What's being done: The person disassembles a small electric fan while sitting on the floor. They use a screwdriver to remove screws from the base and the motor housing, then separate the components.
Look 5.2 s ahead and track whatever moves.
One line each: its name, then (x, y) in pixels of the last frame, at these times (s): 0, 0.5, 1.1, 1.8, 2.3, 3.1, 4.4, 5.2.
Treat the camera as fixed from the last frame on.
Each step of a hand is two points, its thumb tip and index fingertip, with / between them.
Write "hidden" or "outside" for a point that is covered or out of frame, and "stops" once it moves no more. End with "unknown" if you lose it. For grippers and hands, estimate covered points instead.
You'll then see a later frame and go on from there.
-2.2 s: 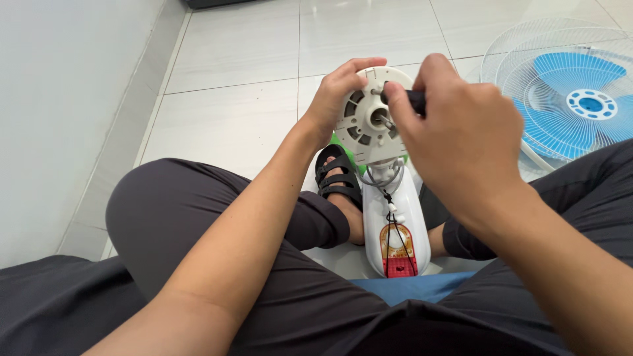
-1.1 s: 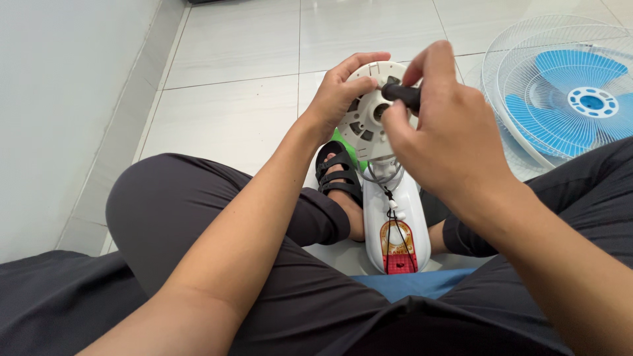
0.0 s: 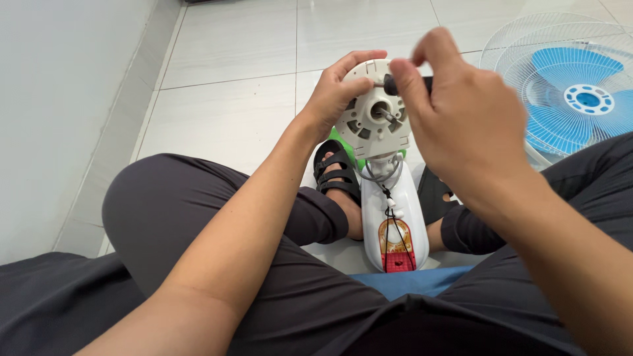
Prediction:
black-handled screwdriver: (398, 85) (404, 87) (409, 84) (404, 96) (418, 91) (409, 97) (399, 103) (394, 96)
left hand: (370, 86)/(385, 55) (369, 86)/(386, 54) (367, 92)/(384, 56) (363, 79)/(385, 55) (358, 70)/(385, 56) (361, 73)/(386, 54) (362, 77)/(385, 56) (374, 80)/(386, 53)
right hand: (394, 66)/(420, 78) (389, 97)/(399, 77) (398, 84)/(435, 60) (389, 98)/(414, 78) (395, 76)/(434, 88) (403, 110)/(440, 87) (406, 111)/(430, 119) (405, 99)/(428, 103)

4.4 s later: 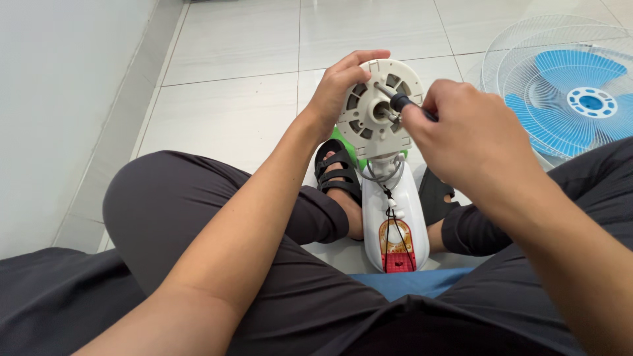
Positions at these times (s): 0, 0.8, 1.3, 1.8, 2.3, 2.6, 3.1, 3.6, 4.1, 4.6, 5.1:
black-handled screwdriver: (403, 104) (398, 97) (413, 84) (413, 85) (417, 91) (416, 90) (401, 96) (403, 91) stops
left hand: (365, 77)/(389, 56) (377, 80)/(389, 53) (375, 80)/(389, 53) (377, 81)/(389, 55) (376, 82)/(388, 55) (375, 83)/(387, 55) (367, 76)/(388, 54) (369, 89)/(387, 52) (370, 90)/(387, 54) (370, 83)/(388, 55) (359, 64)/(388, 52)
right hand: (410, 112)/(433, 120) (408, 99)/(432, 103) (408, 86)/(439, 98) (404, 90)/(411, 72) (413, 102)/(442, 69) (429, 84)/(462, 91) (412, 91)/(445, 112) (410, 88)/(442, 97) (406, 101)/(439, 107) (407, 93)/(439, 106) (407, 90)/(442, 96)

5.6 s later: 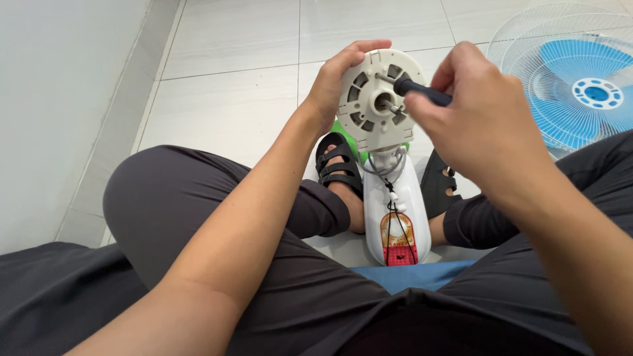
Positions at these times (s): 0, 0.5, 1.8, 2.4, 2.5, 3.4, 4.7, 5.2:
black-handled screwdriver: (411, 89) (414, 87) (411, 80) (412, 74) (413, 76) (415, 83) stops
left hand: (360, 57)/(390, 43) (372, 74)/(391, 45) (373, 83)/(389, 47) stops
right hand: (413, 98)/(443, 92) (421, 100)/(451, 78) (428, 64)/(457, 111) (424, 71)/(457, 72) (432, 63)/(459, 94) (419, 90)/(456, 75) (419, 83)/(443, 100) (414, 89)/(444, 85)

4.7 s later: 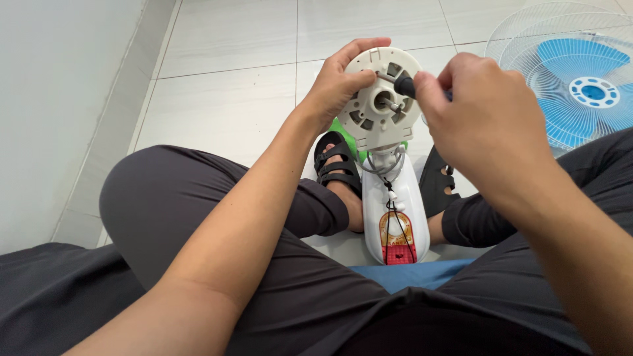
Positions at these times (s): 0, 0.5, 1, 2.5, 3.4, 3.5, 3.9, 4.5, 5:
black-handled screwdriver: (408, 87) (410, 83) (413, 90) (408, 86) (412, 85) (413, 85) (413, 87) (413, 84) (419, 81)
right hand: (419, 82)/(443, 99) (413, 89)/(444, 84) (407, 97)/(440, 78) (417, 81)/(449, 89) (412, 93)/(443, 73) (413, 89)/(447, 86) (413, 99)/(448, 75) (411, 90)/(447, 75) (421, 87)/(455, 68)

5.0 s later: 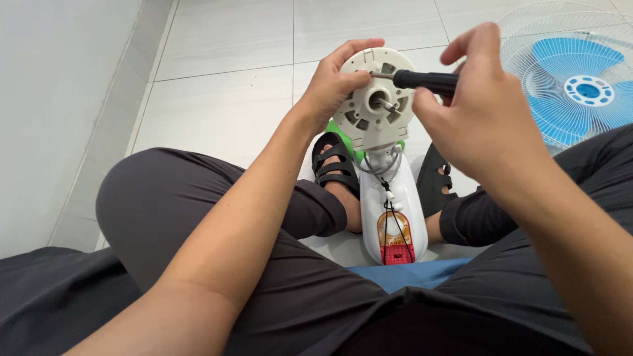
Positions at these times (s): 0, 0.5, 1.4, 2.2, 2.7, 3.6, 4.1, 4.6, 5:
black-handled screwdriver: (415, 80) (409, 86) (401, 90) (413, 85) (405, 80) (412, 83) (417, 86) (413, 88) (422, 115)
right hand: (417, 86)/(451, 66) (409, 97)/(436, 76) (407, 100)/(438, 108) (404, 91)/(446, 83) (411, 74)/(447, 96) (416, 92)/(451, 75) (422, 93)/(458, 89) (426, 90)/(433, 105) (425, 116)/(399, 97)

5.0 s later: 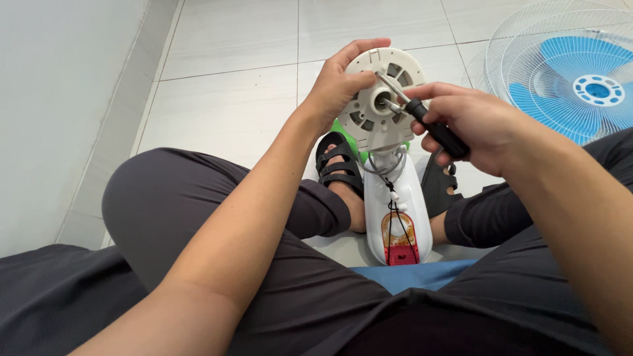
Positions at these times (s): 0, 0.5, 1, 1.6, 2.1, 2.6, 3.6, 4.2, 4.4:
black-handled screwdriver: (423, 116) (479, 110) (481, 167) (472, 185) (469, 175) stops
white fan body with motor and base: (387, 156) (389, 156) (383, 155) (382, 149) (384, 158) (383, 171) (387, 161) (423, 113) (438, 94)
left hand: (372, 81)/(389, 43) (370, 83)/(388, 43) (365, 86)/(381, 48) (365, 85)/(381, 51) (360, 67)/(383, 51) (341, 62)/(371, 78) (354, 54)/(350, 60) (374, 32)/(373, 28) (358, 113)/(349, 119)
right hand: (427, 116)/(400, 97) (480, 114)/(480, 98) (476, 168)/(478, 170) (465, 185)/(477, 179) (404, 36)/(394, 72) (382, 59)/(367, 83) (402, 72)/(374, 79) (469, 15)/(427, 28) outside/(454, 9)

